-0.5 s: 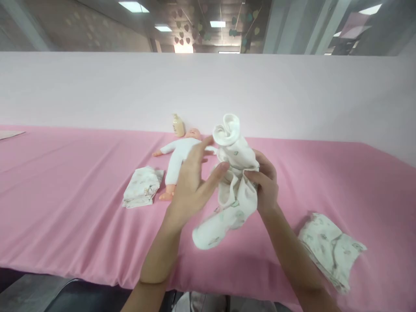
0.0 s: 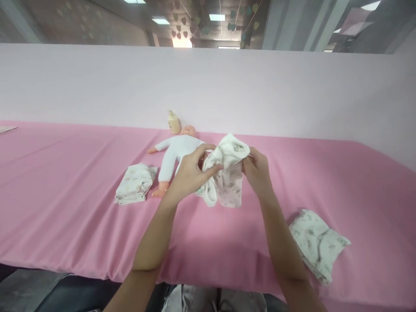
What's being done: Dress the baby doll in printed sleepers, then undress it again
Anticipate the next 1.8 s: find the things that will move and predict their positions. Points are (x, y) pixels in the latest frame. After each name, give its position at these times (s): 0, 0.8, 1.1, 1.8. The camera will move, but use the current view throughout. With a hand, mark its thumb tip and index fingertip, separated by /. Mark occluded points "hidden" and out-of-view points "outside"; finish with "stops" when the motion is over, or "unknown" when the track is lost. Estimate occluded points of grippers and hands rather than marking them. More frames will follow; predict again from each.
white printed baby sleeper: (225, 169) (217, 184) (224, 186) (219, 180)
left hand: (221, 166)/(218, 154) (206, 154)/(213, 146) (210, 159)/(214, 156) (187, 150)/(193, 142)
right hand: (243, 155)/(237, 157) (229, 160)/(230, 155) (233, 169)/(228, 160) (267, 168)/(257, 167)

